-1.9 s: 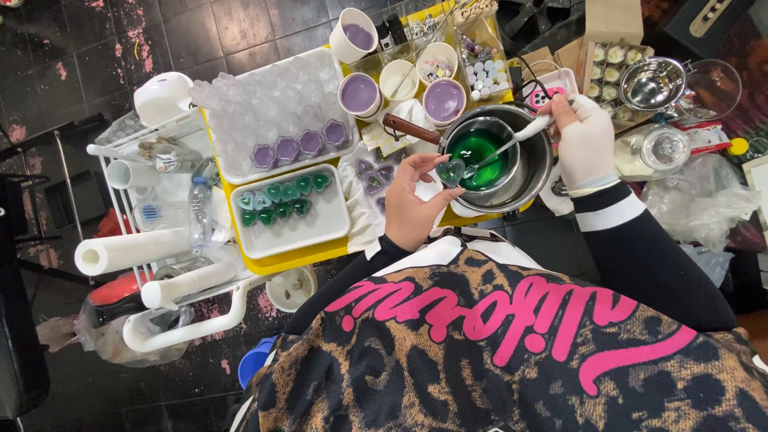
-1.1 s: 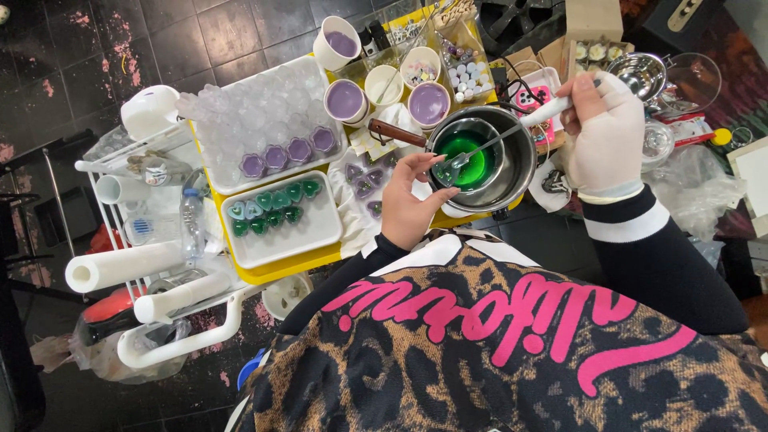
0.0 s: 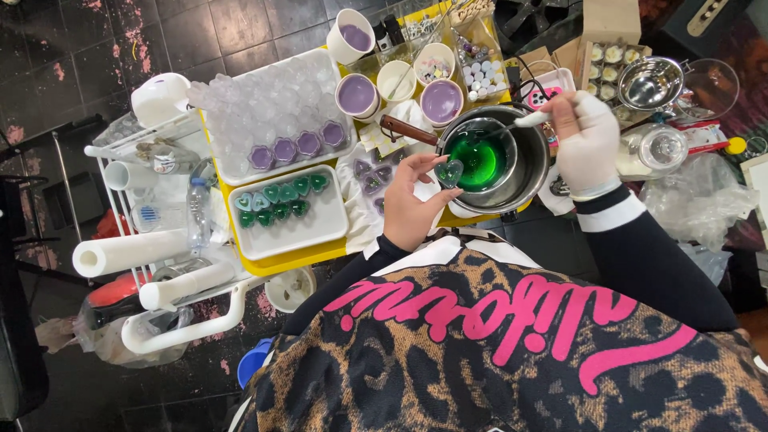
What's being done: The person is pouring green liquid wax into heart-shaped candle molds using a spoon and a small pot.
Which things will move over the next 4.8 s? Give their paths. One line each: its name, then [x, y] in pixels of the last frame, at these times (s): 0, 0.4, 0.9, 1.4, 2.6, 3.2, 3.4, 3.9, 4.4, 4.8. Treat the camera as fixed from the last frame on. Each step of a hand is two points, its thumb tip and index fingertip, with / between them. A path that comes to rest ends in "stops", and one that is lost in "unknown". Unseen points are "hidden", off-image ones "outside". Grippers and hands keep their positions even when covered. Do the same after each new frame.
white-handled metal spoon: [515, 125] [514, 136] [531, 127] [524, 139] [509, 129] [526, 129] [537, 120] [522, 141] [534, 143] [518, 123]
right hand: [556, 100]/[545, 107] [560, 95]/[545, 110] [600, 81]/[579, 98] [592, 103]/[574, 117] [550, 102]/[538, 112] [583, 90]/[566, 102] [604, 78]/[585, 93] [588, 106]/[569, 119] [609, 117]/[593, 126] [563, 101]/[551, 111]

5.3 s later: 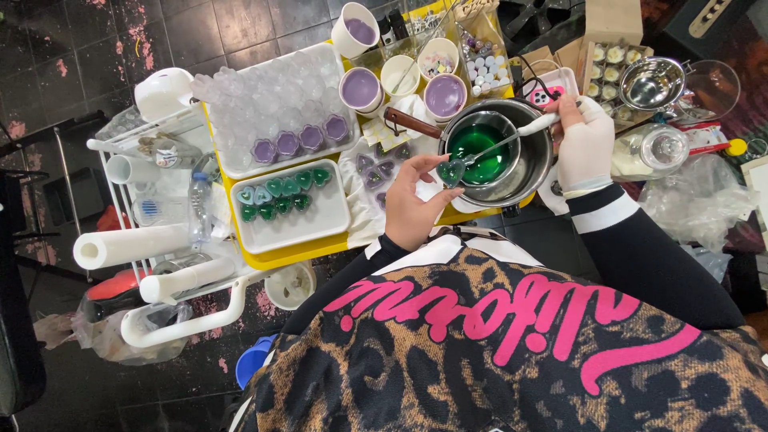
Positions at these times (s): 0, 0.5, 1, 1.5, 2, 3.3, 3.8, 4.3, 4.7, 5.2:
white-handled metal spoon: [517, 134] [545, 117] [540, 137] [528, 157] [535, 126] [531, 135] [526, 147] [518, 126] [509, 137] [536, 119]
right hand: [567, 98]/[550, 113] [615, 79]/[593, 93] [613, 101]/[590, 114] [591, 149]/[578, 160] [586, 96]/[570, 109] [602, 95]/[581, 109] [593, 126]/[578, 134] [563, 100]/[552, 112] [554, 100]/[538, 114] [608, 78]/[585, 94]

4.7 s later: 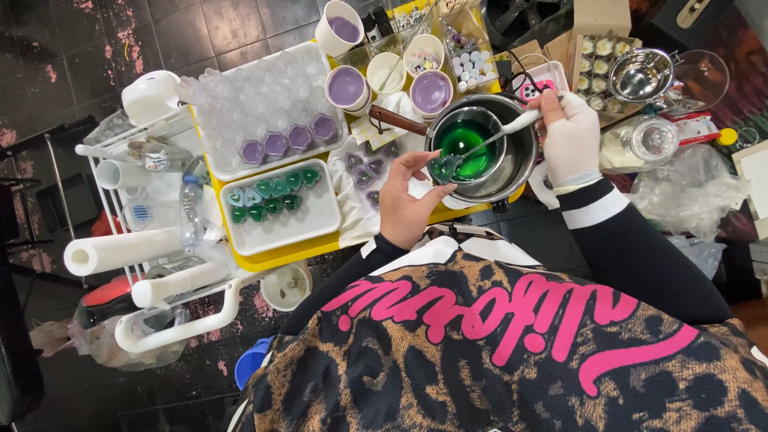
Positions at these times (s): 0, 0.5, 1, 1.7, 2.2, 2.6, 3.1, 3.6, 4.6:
white-handled metal spoon: [503, 131] [529, 112] [513, 137] [528, 115] [508, 131] [532, 114] [521, 129] [511, 152] [520, 145]
right hand: [547, 92]/[531, 107] [600, 69]/[578, 85] [577, 106]/[560, 116] [584, 87]/[567, 98] [552, 94]/[536, 108] [594, 78]/[573, 92] [590, 90]/[570, 104] [570, 147]/[561, 148] [580, 103]/[563, 119]

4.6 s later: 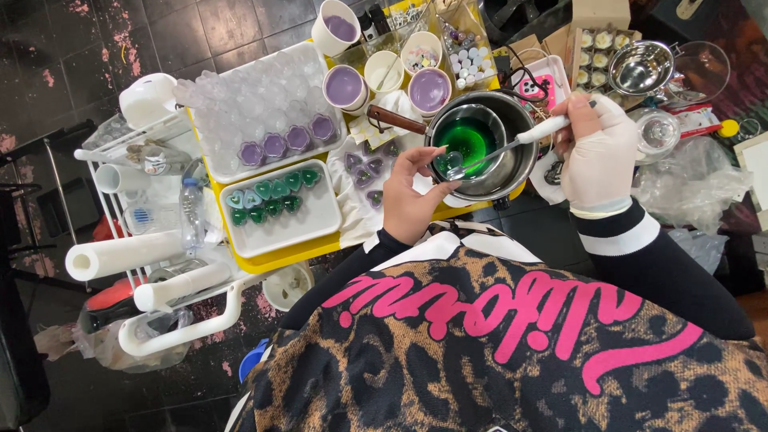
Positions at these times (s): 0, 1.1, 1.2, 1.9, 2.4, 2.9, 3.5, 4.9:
white-handled metal spoon: [517, 140] [499, 120] [496, 126] [529, 108] [515, 128] [515, 134] [502, 121] [519, 134]
right hand: [577, 98]/[561, 114] [540, 88]/[528, 99] [535, 89]/[523, 103] [595, 67]/[578, 81] [583, 84]/[562, 100] [586, 105]/[569, 119] [544, 89]/[533, 102] [587, 96]/[568, 108]

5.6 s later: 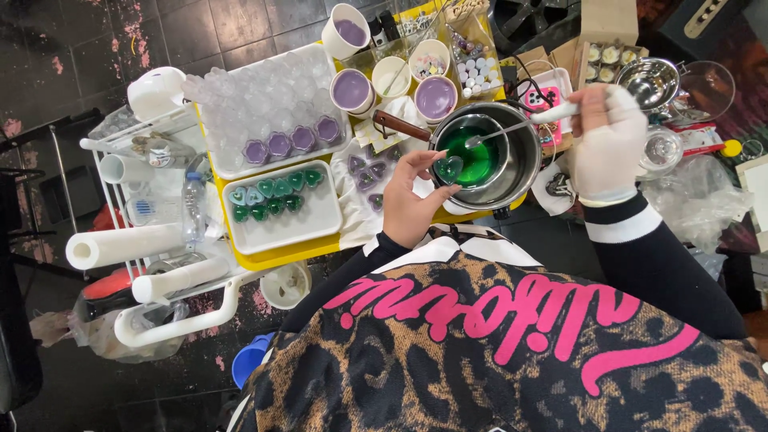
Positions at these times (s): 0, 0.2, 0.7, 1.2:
white-handled metal spoon: [530, 121] [515, 123] [495, 130] [519, 108]
left hand: [456, 190]/[434, 155] [452, 189]/[428, 155] [444, 187]/[417, 155] [445, 186]/[418, 154]
right hand: [592, 88]/[573, 99] [563, 91]/[547, 103] [533, 89]/[520, 104] [580, 61]/[564, 78]

